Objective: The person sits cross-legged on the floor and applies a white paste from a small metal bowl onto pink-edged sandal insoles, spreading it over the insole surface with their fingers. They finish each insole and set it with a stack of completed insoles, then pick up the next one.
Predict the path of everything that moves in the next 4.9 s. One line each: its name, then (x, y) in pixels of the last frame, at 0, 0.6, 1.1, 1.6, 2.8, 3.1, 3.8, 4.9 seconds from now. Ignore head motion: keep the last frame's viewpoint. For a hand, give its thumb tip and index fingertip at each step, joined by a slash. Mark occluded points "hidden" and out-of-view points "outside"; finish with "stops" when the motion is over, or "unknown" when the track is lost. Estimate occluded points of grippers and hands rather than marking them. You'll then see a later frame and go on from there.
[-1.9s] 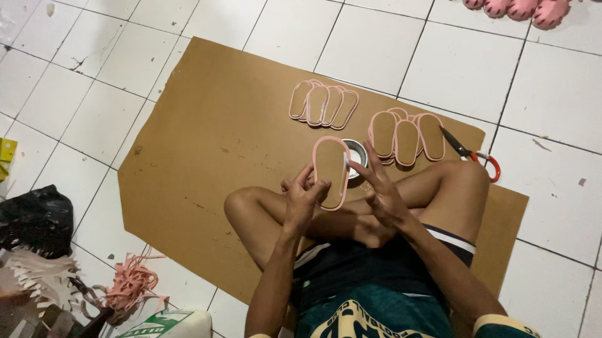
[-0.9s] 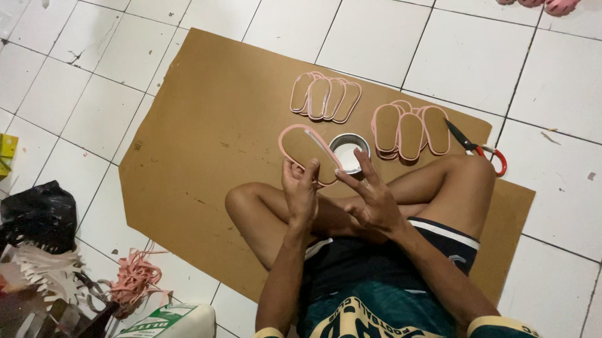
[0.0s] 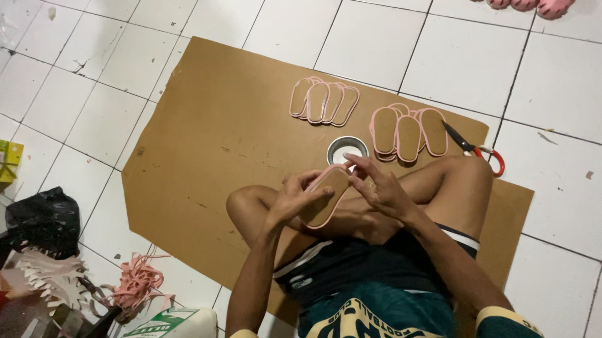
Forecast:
pink-edged brown insole: (325, 196) (324, 190) (323, 178) (318, 175) (334, 180) (338, 183) (330, 166) (339, 184)
left hand: (331, 190)/(329, 177) (327, 180)/(327, 172) (323, 169)/(320, 160) (319, 176)/(317, 167) (332, 182)/(336, 169) (334, 185)/(338, 170) (326, 170)/(322, 159) (323, 181)/(298, 158)
right hand: (351, 183)/(347, 154) (355, 191)/(344, 170) (350, 192)/(342, 169) (337, 173)/(347, 154) (370, 216)/(348, 189) (370, 192)/(354, 160) (351, 204)/(344, 172) (355, 182)/(363, 144)

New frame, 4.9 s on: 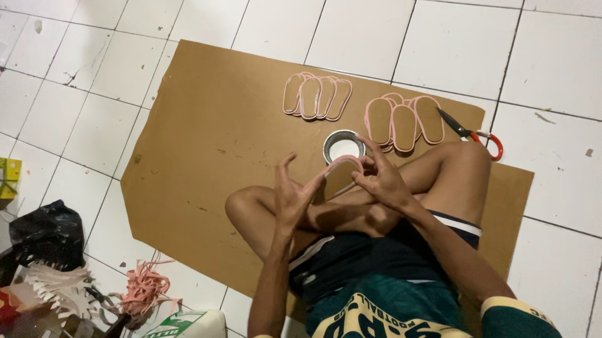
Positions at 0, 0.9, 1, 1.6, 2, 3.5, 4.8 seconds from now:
pink-edged brown insole: (337, 178) (323, 189) (323, 191) (321, 187) (315, 177) (325, 184) (317, 165)
left hand: (321, 176)/(294, 155) (325, 181)/(324, 172) (326, 181)/(325, 171) (322, 175)/(319, 167) (313, 165)/(314, 163) (324, 175)/(325, 164) (317, 171)/(315, 162)
right hand: (353, 176)/(358, 137) (359, 190)/(343, 168) (360, 187)/(342, 168) (352, 179)/(348, 152) (337, 169)/(345, 151) (363, 182)/(341, 159) (349, 172)/(361, 152)

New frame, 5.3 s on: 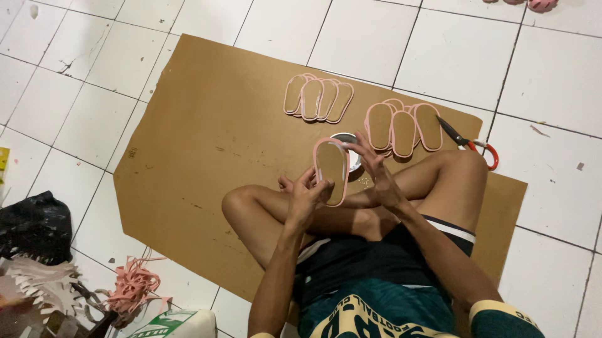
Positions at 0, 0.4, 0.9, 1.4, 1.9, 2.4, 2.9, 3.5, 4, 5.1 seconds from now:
pink-edged brown insole: (331, 172) (316, 157) (332, 176) (326, 182) (326, 168) (300, 176) (312, 164) (330, 164) (308, 160) (337, 186)
left hand: (328, 180)/(328, 164) (321, 163)/(313, 152) (321, 175)/(290, 146) (326, 174)/(324, 168) (320, 164)/(317, 159) (302, 176)/(296, 167) (314, 168)/(309, 159) (329, 171)/(327, 157) (314, 166)/(301, 154) (338, 184)/(342, 169)
right hand: (383, 156)/(347, 144) (360, 184)/(344, 164) (352, 174)/(353, 150) (350, 180)/(346, 160) (344, 186)/(339, 165) (336, 172)/(346, 154) (345, 183)/(355, 160) (374, 168)/(344, 154) (357, 186)/(345, 169) (354, 178)/(346, 161)

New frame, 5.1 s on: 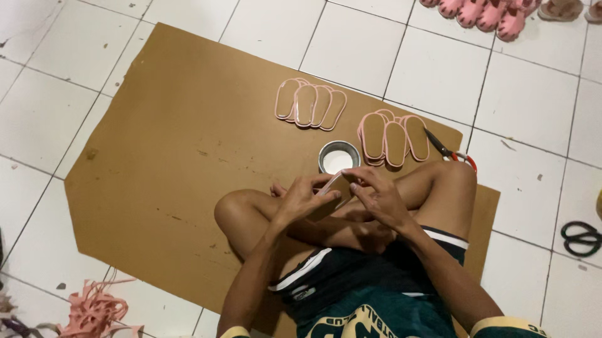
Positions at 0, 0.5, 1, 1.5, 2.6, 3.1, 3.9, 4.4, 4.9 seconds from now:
pink-edged brown insole: (332, 194) (341, 176) (317, 178) (271, 105) (277, 99) stops
pink-edged brown insole: (395, 145) (395, 145) (395, 145) (395, 145) (398, 143) (394, 149) (284, 182) (299, 177) (314, 200)
left hand: (337, 193)/(339, 178) (344, 175)/(343, 164) (319, 175)/(311, 166) (271, 96)/(260, 91) (297, 140)/(280, 128) (275, 101)/(266, 92) (289, 187)/(286, 177) (301, 180)/(301, 174) (309, 203)/(312, 196)
right hand: (353, 187)/(346, 170) (361, 193)/(364, 172) (352, 214)/(345, 188) (365, 199)/(363, 181) (389, 145)/(431, 129) (394, 150)/(414, 140) (327, 183)/(336, 159) (334, 193)/(343, 169) (374, 199)/(344, 178)

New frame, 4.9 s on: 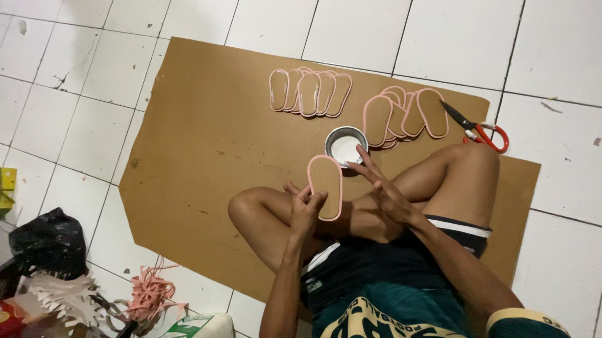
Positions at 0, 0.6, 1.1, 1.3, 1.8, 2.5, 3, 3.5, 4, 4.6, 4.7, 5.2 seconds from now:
pink-edged brown insole: (325, 188) (329, 186) (326, 180) (319, 177) (308, 176) (324, 181) (334, 200) (326, 194) (333, 194) (319, 177) (320, 177) (331, 189)
left hand: (322, 190)/(326, 184) (325, 190)/(330, 181) (322, 185)/(327, 180) (319, 181)/(323, 177) (310, 179)/(304, 172) (328, 182)/(312, 172) (338, 197)/(336, 180) (328, 188)/(329, 173) (334, 189)/(332, 174) (319, 178)/(315, 168) (320, 179)/(317, 169) (328, 189)/(328, 176)
right hand: (378, 184)/(350, 163) (370, 211)/(344, 183) (359, 207)/(342, 174) (354, 222)/(338, 188) (342, 230)/(337, 192) (341, 184)/(358, 148) (356, 182)/(350, 156) (360, 197)/(343, 180) (356, 191)/(343, 171) (337, 165)/(347, 146) (340, 165)/(348, 145) (374, 180)/(351, 161)

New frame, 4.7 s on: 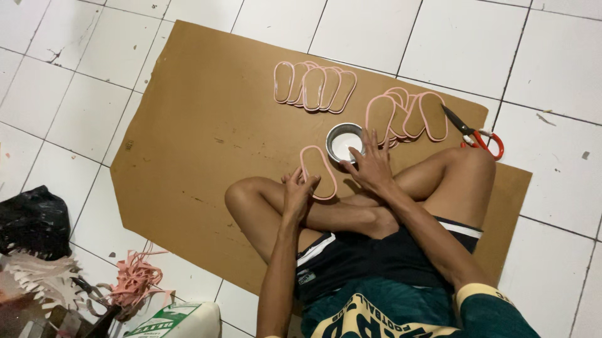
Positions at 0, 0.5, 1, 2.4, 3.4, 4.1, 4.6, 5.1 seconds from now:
pink-edged brown insole: (318, 173) (328, 185) (331, 182) (323, 173) (329, 174) (310, 167) (314, 165) (327, 169)
left hand: (318, 174)/(315, 164) (326, 184)/(326, 171) (329, 181)/(330, 168) (323, 175)/(323, 167) (327, 176)/(331, 167) (316, 173)/(309, 162) (317, 172)/(316, 165) (323, 177)/(327, 168)
right hand: (338, 162)/(347, 143) (374, 176)/(351, 157) (358, 203)/(342, 177) (357, 162)/(358, 154) (358, 198)/(343, 169) (336, 165)/(347, 143) (344, 178)/(355, 149) (373, 184)/(348, 160)

